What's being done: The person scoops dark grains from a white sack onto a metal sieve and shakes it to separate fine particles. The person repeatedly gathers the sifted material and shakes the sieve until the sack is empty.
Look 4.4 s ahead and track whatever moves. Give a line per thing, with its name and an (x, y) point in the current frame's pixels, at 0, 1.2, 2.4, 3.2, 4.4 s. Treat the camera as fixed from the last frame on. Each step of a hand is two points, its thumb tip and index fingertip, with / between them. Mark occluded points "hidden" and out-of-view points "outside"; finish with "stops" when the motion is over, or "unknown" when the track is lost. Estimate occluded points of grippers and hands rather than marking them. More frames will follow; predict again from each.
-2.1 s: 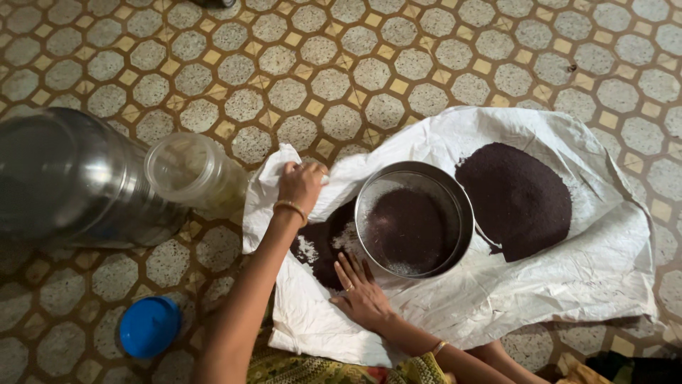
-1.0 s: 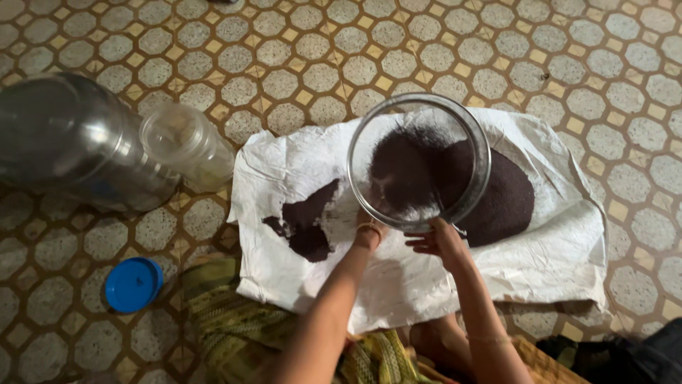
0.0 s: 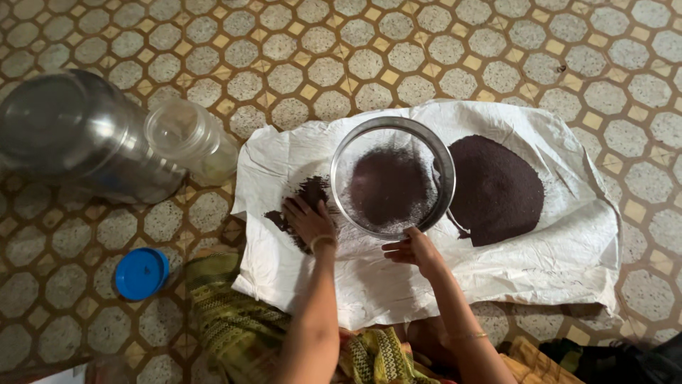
round metal sieve: (392, 178) (395, 168) (420, 163) (414, 177) (370, 195)
white woven sack: (428, 213) (431, 217) (434, 228) (427, 214) (427, 214)
left hand: (320, 200)/(292, 194) (257, 195)/(242, 177) (314, 236)/(310, 232) (354, 208)/(337, 185) (280, 175)/(262, 165)
right hand: (410, 228)/(397, 236) (412, 221)/(399, 229) (439, 221)/(425, 223) (427, 225)/(411, 233) (395, 224)/(389, 254)

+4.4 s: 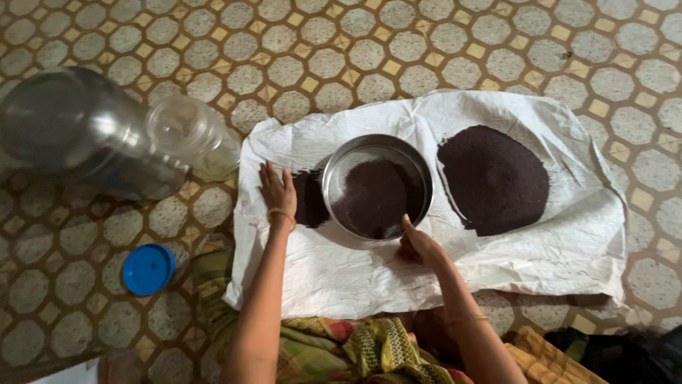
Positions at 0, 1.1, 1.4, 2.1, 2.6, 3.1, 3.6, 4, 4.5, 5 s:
round metal sieve: (377, 189) (391, 185) (391, 185) (391, 185) (391, 185) (391, 185) (391, 185) (391, 187) (377, 155) (317, 118)
small heap of dark grains: (307, 198) (303, 178) (302, 187) (307, 198) (307, 198) (307, 198) (307, 198) (307, 198) (307, 198) (306, 192)
left hand: (285, 171)/(267, 161) (305, 178)/(308, 172) (286, 189)/(302, 179) (353, 163)/(366, 158) (342, 151)/(356, 148) (279, 187)/(264, 184) (276, 183)/(269, 184) (262, 187)/(251, 181) (339, 183)/(323, 170) (295, 174)/(297, 166)
right hand: (403, 217)/(397, 247) (321, 179)/(312, 177) (328, 183)/(313, 179) (379, 166)/(366, 170) (360, 175)/(362, 155) (354, 216)/(357, 195) (371, 215)/(383, 199) (420, 207)/(452, 190) (430, 180)/(433, 187) (339, 220)/(348, 196)

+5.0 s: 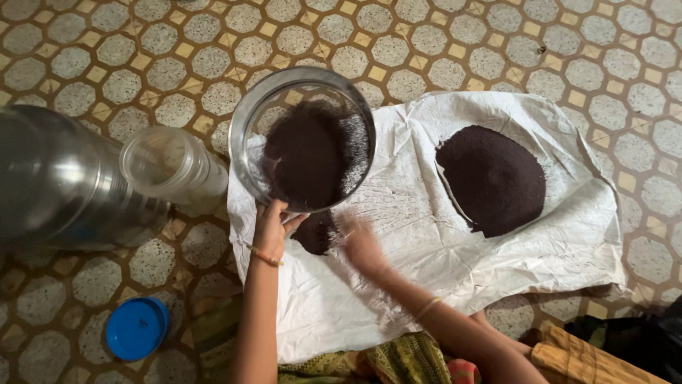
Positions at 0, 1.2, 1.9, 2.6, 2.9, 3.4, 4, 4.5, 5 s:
round metal sieve: (302, 140) (295, 155) (294, 161) (287, 161) (288, 158) (289, 160) (295, 159) stops
small heap of dark grains: (314, 234) (349, 211) (348, 219) (352, 216) (355, 212) (354, 229) (344, 224) stops
left hand: (284, 204)/(284, 193) (278, 213)/(271, 200) (278, 216)/(261, 200) (275, 215)/(255, 198) (274, 213)/(255, 197) (276, 214)/(260, 199) stops
right hand: (336, 243)/(341, 216) (312, 230)/(319, 208) (293, 263)/(287, 233) (290, 262)/(297, 243) (296, 259)/(301, 228) (344, 230)/(332, 199) (352, 244)/(333, 219) (359, 244)/(345, 215) (357, 251)/(347, 213)

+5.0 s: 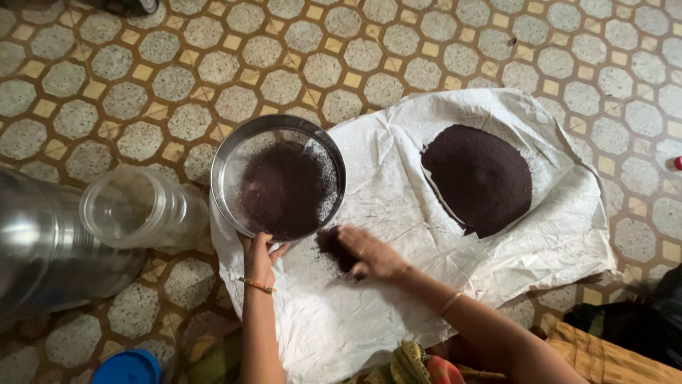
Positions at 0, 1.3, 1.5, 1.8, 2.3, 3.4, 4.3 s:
round metal sieve: (278, 179) (286, 176) (287, 175) (292, 176) (322, 181) (339, 180) (339, 180)
small heap of dark grains: (337, 250) (340, 262) (323, 264) (337, 269) (329, 266) (333, 267) (325, 268)
left hand: (268, 235)/(245, 220) (276, 235)/(253, 217) (276, 234)/(256, 218) (278, 235)/(261, 217) (300, 230)/(282, 214) (269, 212)/(271, 209) (303, 229)/(291, 216)
right hand: (354, 269)/(339, 231) (326, 254)/(321, 217) (325, 290)/(304, 255) (320, 263)/(315, 234) (340, 293)/(333, 247) (300, 223)/(325, 233) (341, 299)/(331, 260)

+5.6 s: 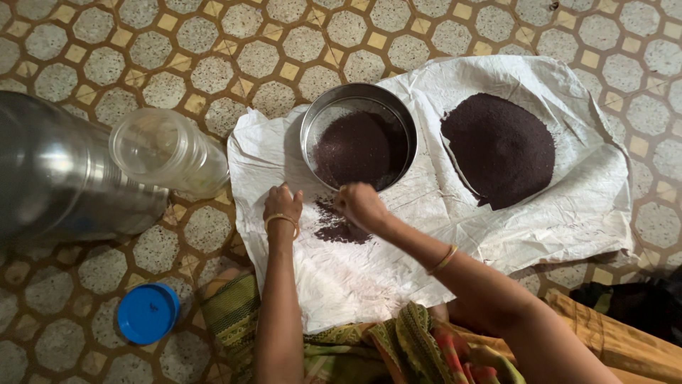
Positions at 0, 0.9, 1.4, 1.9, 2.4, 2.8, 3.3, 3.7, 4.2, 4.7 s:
round metal sieve: (358, 140) (358, 140) (358, 140) (358, 140) (358, 140) (358, 140) (367, 140) (330, 128) (292, 141) (295, 136)
small heap of dark grains: (341, 225) (336, 225) (333, 225) (336, 226) (335, 222) (320, 224) (351, 220) (351, 220) (330, 221) (338, 222)
left hand: (300, 193)/(285, 185) (304, 186)/(289, 177) (303, 186)/(288, 179) (305, 189)/(289, 181) (308, 187)/(291, 177) (308, 188)/(290, 179) (343, 180)/(330, 177) (310, 187)/(307, 180) (278, 201)/(283, 193) (279, 200)/(281, 192)
right hand: (349, 196)/(349, 209) (312, 230)/(320, 200) (340, 237)/(334, 225) (339, 201)/(338, 210) (346, 248)/(348, 219) (311, 234)/(313, 203) (363, 247)/(363, 213) (382, 207)/(393, 170) (343, 254)/(332, 226) (346, 234)/(331, 209)

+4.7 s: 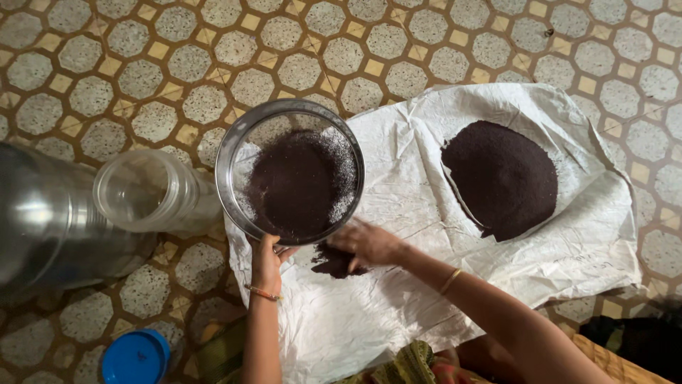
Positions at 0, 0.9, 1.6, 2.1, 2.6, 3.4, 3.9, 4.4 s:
small heap of dark grains: (337, 261) (341, 265) (328, 254) (323, 252) (333, 261) stops
right hand: (346, 270)/(329, 241) (322, 268)/(310, 234) (331, 258)/(332, 223) (307, 269)/(323, 224) (373, 250)/(397, 214) (384, 232)/(393, 196) (385, 227)/(386, 191) (392, 211)/(392, 176)

